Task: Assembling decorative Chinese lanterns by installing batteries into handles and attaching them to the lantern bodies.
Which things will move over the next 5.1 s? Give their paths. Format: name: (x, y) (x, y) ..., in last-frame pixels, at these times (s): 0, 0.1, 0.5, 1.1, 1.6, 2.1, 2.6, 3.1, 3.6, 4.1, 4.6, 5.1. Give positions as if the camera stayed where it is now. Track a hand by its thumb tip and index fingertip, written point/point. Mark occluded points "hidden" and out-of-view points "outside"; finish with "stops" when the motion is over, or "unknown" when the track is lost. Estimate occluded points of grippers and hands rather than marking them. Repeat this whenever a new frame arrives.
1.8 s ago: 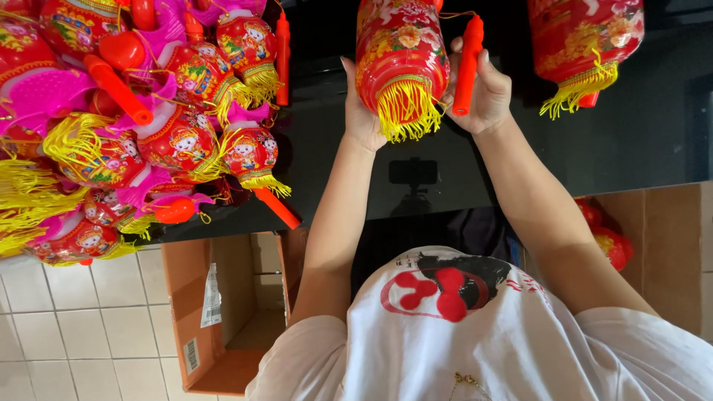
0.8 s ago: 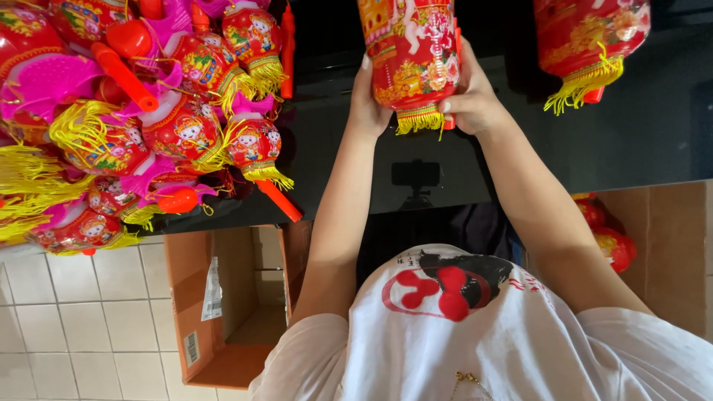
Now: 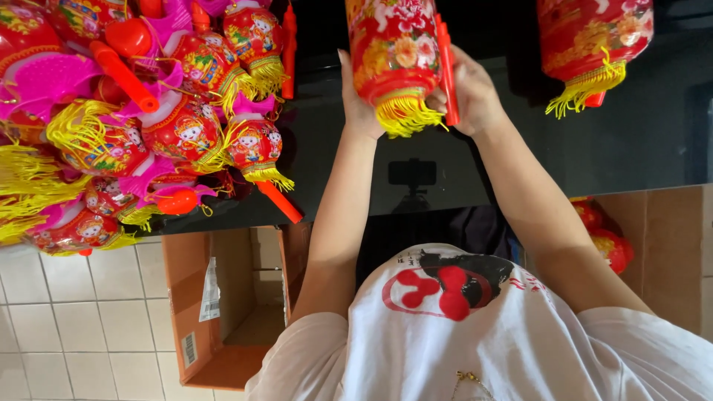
large red cylindrical lantern with yellow tassel: (393, 50) (391, 45) (407, 50) (411, 58) (413, 58) (416, 54) (424, 59) (430, 62) (439, 76) (397, 77) (408, 66) (416, 74)
red plastic lantern handle: (447, 71) (455, 63) (473, 57) (467, 74) (476, 76) (476, 67) (485, 67) (497, 76) (520, 76) (477, 81) (476, 69) (481, 68)
left hand: (343, 56)/(394, 42) (340, 51)/(390, 37) (355, 61)/(402, 43) (353, 66)/(407, 57) (355, 68)/(411, 60) (364, 60)/(411, 49) (377, 62)/(411, 51) (366, 71)/(394, 48) (388, 101)/(410, 55) (351, 68)/(389, 54) (360, 54)/(397, 46) (382, 86)/(409, 61)
right hand: (458, 73)/(420, 53) (457, 49)/(438, 49) (488, 39)/(458, 65) (486, 60)/(448, 83) (499, 64)/(474, 77) (492, 47)/(434, 48) (503, 53)/(470, 74) (497, 86)/(486, 89) (545, 74)/(500, 72) (497, 64)/(449, 75) (500, 51)/(453, 53) (509, 45)/(458, 40)

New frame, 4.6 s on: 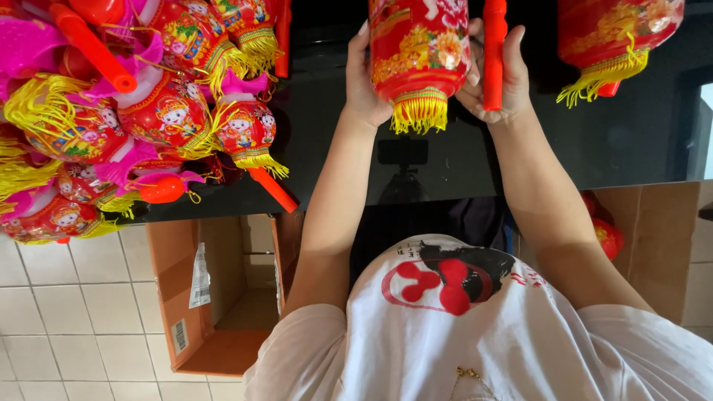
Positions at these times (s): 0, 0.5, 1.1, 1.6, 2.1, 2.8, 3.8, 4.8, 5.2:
large red cylindrical lantern with yellow tassel: (419, 47) (426, 55) (445, 59) (438, 63) (430, 52) (433, 52) (431, 128) (435, 142) (437, 144)
red plastic lantern handle: (494, 53) (499, 52) (519, 46) (511, 50) (510, 42) (490, 67) (523, 141) (532, 170) (517, 160)
left hand: (367, 32)/(407, 23) (390, 69)/(419, 40) (388, 54)/(419, 27) (396, 77)/(433, 27) (378, 33)/(423, 30) (434, 135)/(378, 19) (437, 184)/(375, 93) (440, 204)/(409, 120) (436, 195)/(411, 115)
right hand: (522, 34)/(470, 34) (533, 27)/(476, 20) (547, 41)/(508, 77) (535, 49)/(498, 5) (535, 13)/(484, 9) (477, 82)/(477, 57) (491, 150)/(500, 93) (467, 172)/(470, 118) (462, 156)/(466, 107)

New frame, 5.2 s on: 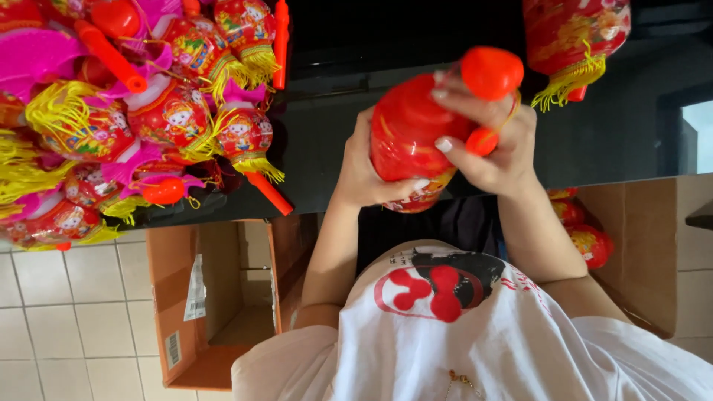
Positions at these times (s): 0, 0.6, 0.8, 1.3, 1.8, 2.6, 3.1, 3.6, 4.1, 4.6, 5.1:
large red cylindrical lantern with yellow tassel: (417, 139) (362, 121) (366, 121) (330, 96) stops
red plastic lantern handle: (482, 140) (439, 123) (440, 120) (454, 110) (440, 88) (446, 96) (448, 93) (449, 87) (443, 84) stops
left hand: (417, 185)/(390, 111) (370, 98)/(322, 91) (376, 128)/(340, 70) (455, 88)/(451, 66) (425, 67)/(427, 56) (426, 73)/(430, 60) (421, 66)/(427, 60) (423, 64)/(428, 53) (420, 66)/(425, 54) (416, 68)/(421, 57) (423, 75)/(425, 64)
right hand: (434, 141)/(434, 95) (453, 112)/(440, 83) (446, 113)/(429, 104) (461, 108)/(450, 103) (469, 112)/(457, 104) (460, 120)/(473, 110) (469, 118)/(475, 115) (479, 110)/(476, 116) (481, 105)/(470, 128) (473, 103)/(469, 110) (479, 100)/(475, 97)

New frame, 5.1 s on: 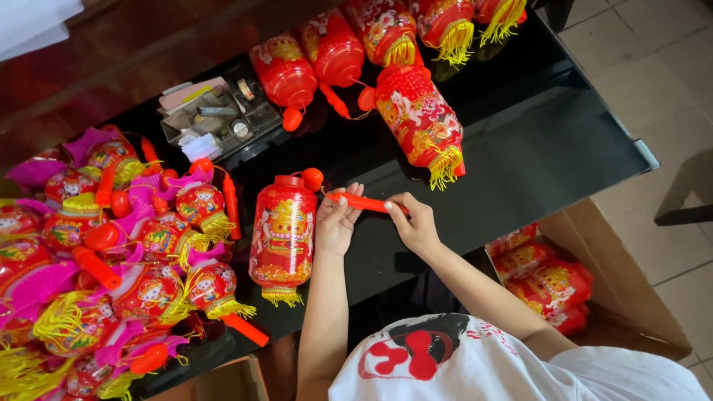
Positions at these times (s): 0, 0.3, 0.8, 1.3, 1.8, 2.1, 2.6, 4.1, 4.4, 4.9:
red plastic lantern handle: (361, 202) (360, 202) (364, 205) (363, 208) (359, 205) (356, 203) (363, 204) (329, 215) (341, 158) (348, 217)
left hand: (344, 198)/(344, 190) (344, 198)/(344, 191) (336, 194)/(340, 186) (336, 195)/(340, 186) (330, 194)/(335, 186) (334, 195)/(336, 186) (333, 197)/(335, 186) (334, 188)/(349, 183) (336, 191)/(354, 185) (322, 193)/(333, 184)
right hand: (389, 204)/(386, 203) (384, 210)/(384, 204) (379, 217)/(383, 209) (378, 221)/(386, 218) (380, 220)/(388, 215) (385, 210)/(391, 215) (390, 214)/(394, 218) (331, 210)/(334, 197) (346, 142)/(349, 139) (340, 224)/(342, 205)

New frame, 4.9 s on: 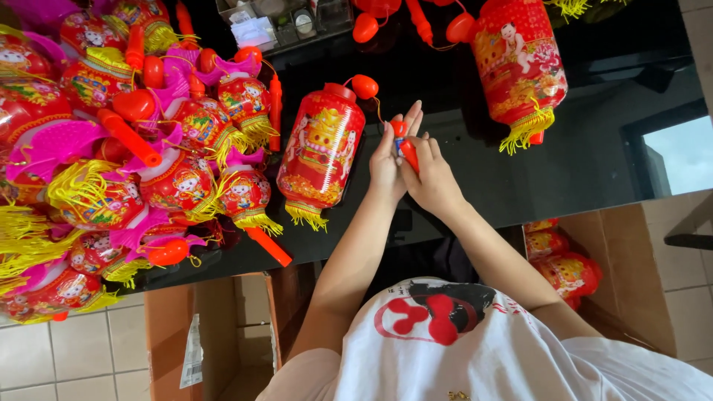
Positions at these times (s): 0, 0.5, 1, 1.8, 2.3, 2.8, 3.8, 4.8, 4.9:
red plastic lantern handle: (410, 156) (423, 133) (423, 88) (407, 145) (413, 151) (414, 146) stops
blue and white AA battery: (399, 146) (412, 133) (422, 97) stops
left hand: (388, 123)/(403, 114) (375, 119)/(388, 113) (378, 113)/(382, 108) (384, 120)/(392, 117) (388, 121)/(396, 111) (387, 121)/(393, 107) (397, 125)/(401, 107) (392, 124)/(395, 107) (392, 123)/(394, 107)
right hand: (399, 161)/(406, 142) (412, 142)/(420, 127) (415, 99)/(432, 82) (418, 172)/(420, 168) (414, 172)/(429, 168) (415, 164)/(433, 153) (427, 163)/(431, 158) (425, 161)/(435, 149) (421, 162)/(437, 151)

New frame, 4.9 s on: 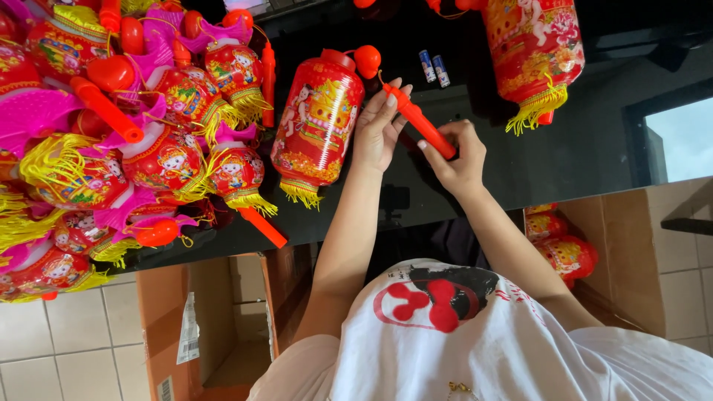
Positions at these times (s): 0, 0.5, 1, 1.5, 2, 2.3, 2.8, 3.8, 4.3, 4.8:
large red cylindrical lantern with yellow tassel: (319, 120) (319, 120) (319, 120) (319, 120) (319, 120) (319, 120) (319, 120) (353, 118) (599, 208) (602, 218)
red plastic lantern handle: (421, 121) (421, 122) (419, 119) (420, 122) (421, 124) (419, 124) (420, 122) (431, 110) (621, 241) (598, 244)
left hand: (394, 97)/(396, 80) (393, 98)/(397, 81) (390, 96)/(395, 81) (392, 97)/(397, 81) (394, 98)/(400, 84) (393, 97)/(398, 83) (394, 98)/(398, 83) (361, 169)/(308, 106) (544, 248)/(544, 188) (574, 237)/(568, 192)
right hand: (424, 140)/(441, 129) (422, 140)/(442, 143) (425, 138)/(445, 133) (415, 145)/(440, 137) (423, 140)/(445, 144) (419, 143)/(441, 139) (424, 139)/(442, 142) (462, 132)/(454, 137) (583, 263)/(593, 253) (563, 250)/(578, 239)

